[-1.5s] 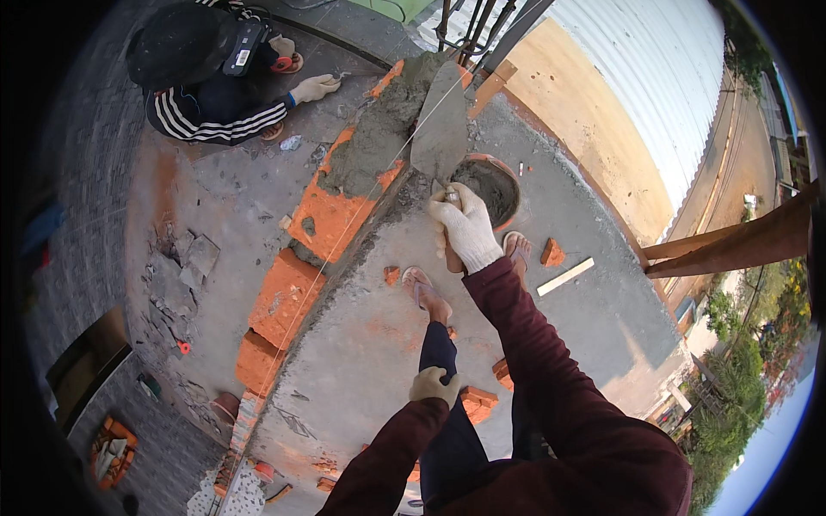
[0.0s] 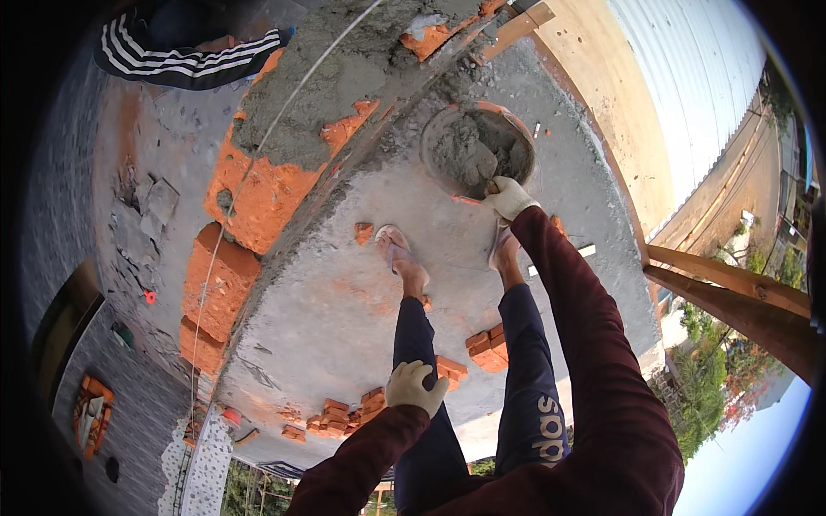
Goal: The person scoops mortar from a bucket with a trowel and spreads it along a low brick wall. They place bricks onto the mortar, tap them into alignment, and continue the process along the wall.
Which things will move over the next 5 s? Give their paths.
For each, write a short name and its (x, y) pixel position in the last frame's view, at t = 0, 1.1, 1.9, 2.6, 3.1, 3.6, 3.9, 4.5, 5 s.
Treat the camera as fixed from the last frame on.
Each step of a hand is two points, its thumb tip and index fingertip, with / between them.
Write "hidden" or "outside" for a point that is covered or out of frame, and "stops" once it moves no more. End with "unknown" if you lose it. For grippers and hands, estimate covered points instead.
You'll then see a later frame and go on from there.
steel trowel with wooden handle: (478, 168) (315, 157) (483, 202) (511, 144) (503, 164) (474, 177) (493, 181) (593, 180) outside
left hand: (443, 378)/(429, 368) (474, 343)/(457, 335) (467, 354)/(452, 349) (452, 364)/(437, 358) (449, 368)/(435, 362) (449, 370)/(435, 362) (450, 367)/(434, 359) (446, 351)/(432, 342) (380, 388)/(370, 380)
right hand: (484, 200)/(487, 194) (738, 270)/(634, 147) (562, 271)/(578, 240) (542, 160)/(541, 147) (523, 185)/(523, 179) (502, 217)/(500, 208) (534, 226)/(528, 215) (735, 286)/(707, 248) outside

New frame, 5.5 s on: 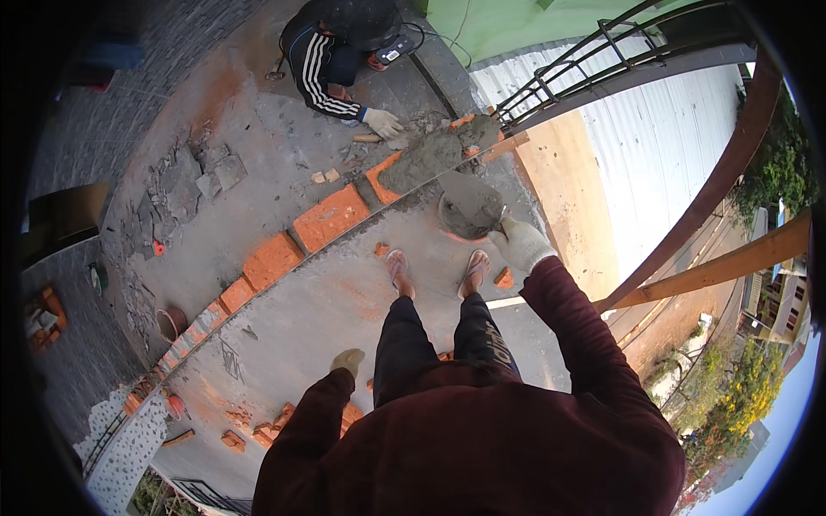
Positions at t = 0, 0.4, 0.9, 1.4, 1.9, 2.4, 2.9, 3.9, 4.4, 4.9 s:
steel trowel with wooden handle: (478, 206) (486, 165) (500, 165) (469, 162) (466, 194) (389, 219) (482, 218) (481, 232) (466, 187) (512, 199)
left hand: (362, 352)/(358, 349) (349, 353)/(345, 347) (350, 350)/(346, 343) (344, 340)/(342, 333) (396, 338)/(389, 327) (419, 355)/(406, 336) (421, 344)/(409, 332) (415, 338)/(407, 325) (411, 328)/(405, 319) (412, 329)/(404, 320)
right hand: (498, 235)/(508, 232) (492, 186)/(500, 184) (504, 180)/(503, 194) (474, 177)/(474, 196) (472, 212)/(454, 217) (393, 242)/(374, 250) (491, 225)/(492, 225) (481, 268)/(480, 259) (473, 253)/(459, 238) (502, 248)/(487, 234)

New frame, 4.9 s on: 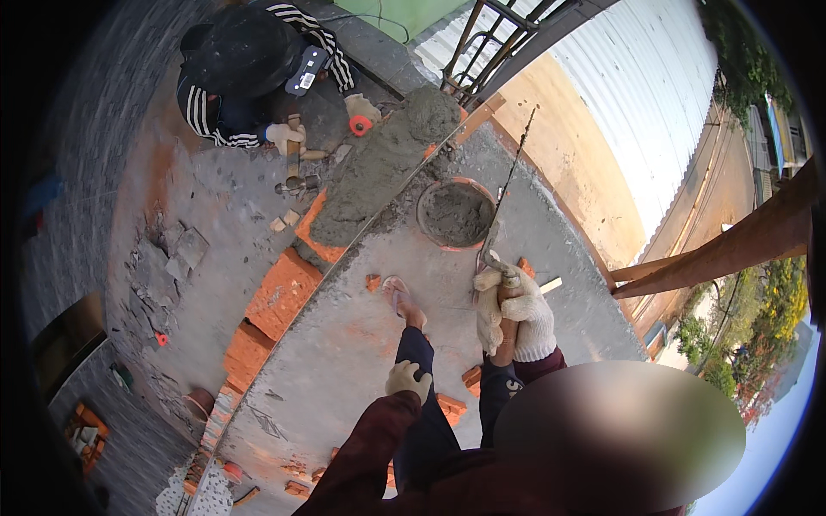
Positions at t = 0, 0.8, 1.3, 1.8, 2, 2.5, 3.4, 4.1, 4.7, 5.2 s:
steel trowel with wooden handle: (498, 213) (487, 227) (504, 196) (449, 318) (446, 323) (429, 326) (414, 432) (424, 471) (616, 215) (591, 371)
orange clay brick: (474, 381) (474, 381) (474, 381) (474, 381) (474, 381) (499, 388) (448, 499) outside (329, 322) (417, 107)
left hand: (428, 375)/(417, 366) (448, 378)/(437, 371) (481, 387)/(476, 383) (514, 367)/(533, 371) (487, 360)/(515, 371) (494, 348)/(503, 365) (487, 472)/(472, 444) (455, 514)/(378, 482) (371, 383)/(254, 217) (401, 169)/(367, 84)
right hand: (501, 298)/(474, 277) (483, 282)/(487, 273) (531, 229)/(534, 220) (490, 335)/(491, 324) (481, 337)/(482, 323) (453, 338)/(455, 323) (459, 445)/(451, 434) (427, 514)/(432, 484) (542, 402)/(552, 353) (549, 412)/(556, 411)

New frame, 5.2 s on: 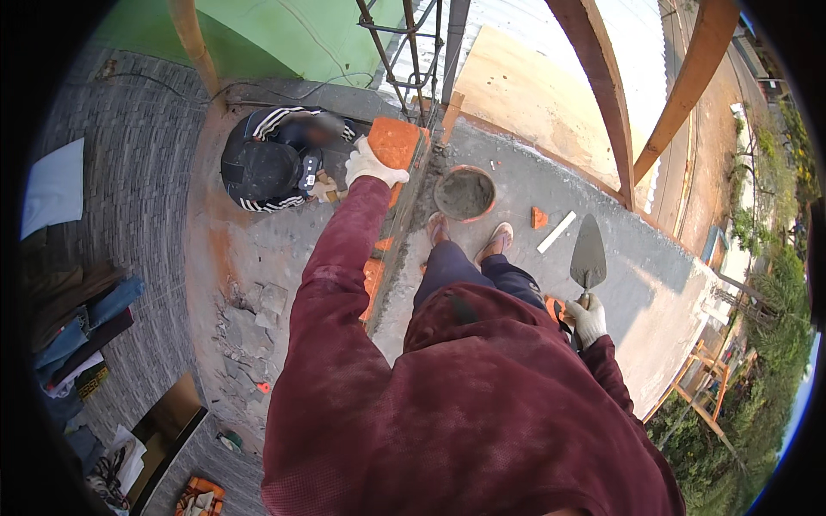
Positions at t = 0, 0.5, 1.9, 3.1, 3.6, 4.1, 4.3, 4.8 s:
steel trowel with wooden handle: (589, 261) (581, 272) (464, 140) (411, 108) (412, 118) (457, 171) (430, 170) (420, 222)
orange clay brick: (392, 146) (401, 135) (401, 141) (402, 135) (408, 135) (400, 144) stops
left hand: (402, 180)/(361, 141) (410, 170)/(372, 132) (401, 183)/(378, 140) (414, 175)/(394, 133) (417, 174)/(398, 133) (398, 172)/(369, 133) (396, 170)/(368, 130) (390, 158)/(376, 130)
right hand: (570, 302)/(576, 301) (563, 315)/(568, 314) (490, 212)/(498, 180) (434, 165)/(437, 144) (434, 173)/(441, 155) (478, 188)/(460, 197) (440, 182)/(419, 186) (434, 220)/(411, 234)

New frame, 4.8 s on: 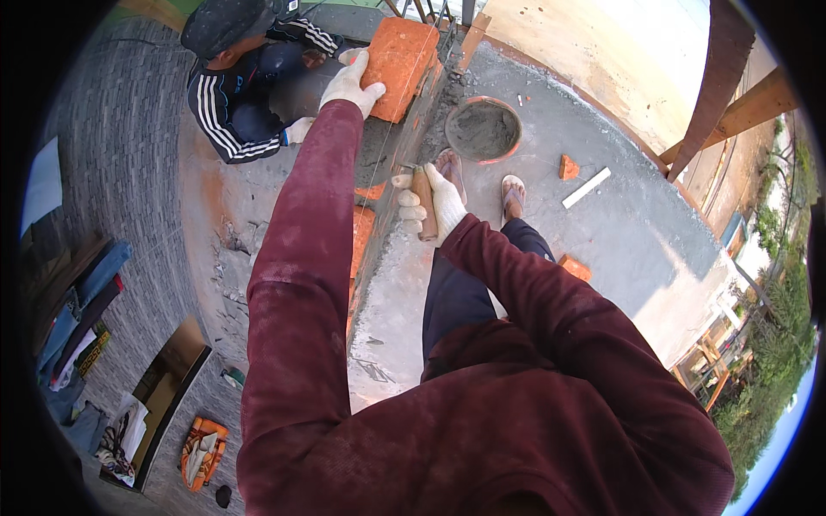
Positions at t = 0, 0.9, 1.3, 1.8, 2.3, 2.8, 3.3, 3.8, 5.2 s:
steel trowel with wooden handle: (413, 170) (469, 114) (513, 118) (496, 113) (472, 114) (453, 118) (493, 202) (466, 201) (488, 207)
round orange mortar bucket: (483, 129) (483, 129) (476, 132) (459, 199) (457, 216) (457, 216) (457, 216) (463, 208) (469, 231)
orange clay brick: (398, 67) (379, 82) stops
left hand: (378, 86)/(361, 52) (500, 263)/(490, 255) (443, 155)/(455, 157) (426, 231)/(443, 226) (481, 283)/(471, 272) (484, 296)/(472, 286) (445, 274)/(446, 274) (419, 225)/(435, 223) (461, 243)/(454, 250)
right hand: (432, 168)/(399, 186) (489, 122)/(488, 116) (541, 148)/(542, 140) (502, 137)/(507, 135) (465, 137)/(471, 137) (454, 138)/(456, 136) (514, 237)/(512, 223) (486, 212)/(487, 204) (507, 207)/(506, 198)

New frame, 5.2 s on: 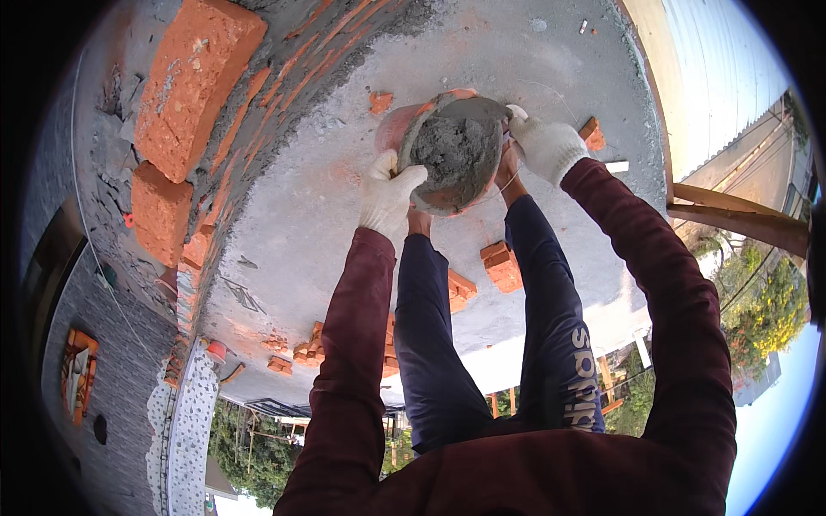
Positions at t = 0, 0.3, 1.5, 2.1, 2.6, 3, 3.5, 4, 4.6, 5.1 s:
steel trowel with wooden handle: (488, 129) (450, 211) (329, 475) hidden hidden (315, 394) (178, 506) outside outside hidden
round orange mortar bucket: (445, 151) (413, 291) (273, 467) (336, 386) (335, 381) (292, 445) outside hidden (236, 510) (327, 409)
left hand: (422, 166)/(405, 174) (375, 317)/(353, 319) (277, 468)/(272, 471) (344, 442)/(336, 443) (341, 441)/(344, 455) (284, 463)/(302, 474) outside unknown
right hand: (520, 143)/(523, 130) (515, 237)/(519, 223) (484, 515)/(460, 481) unknown

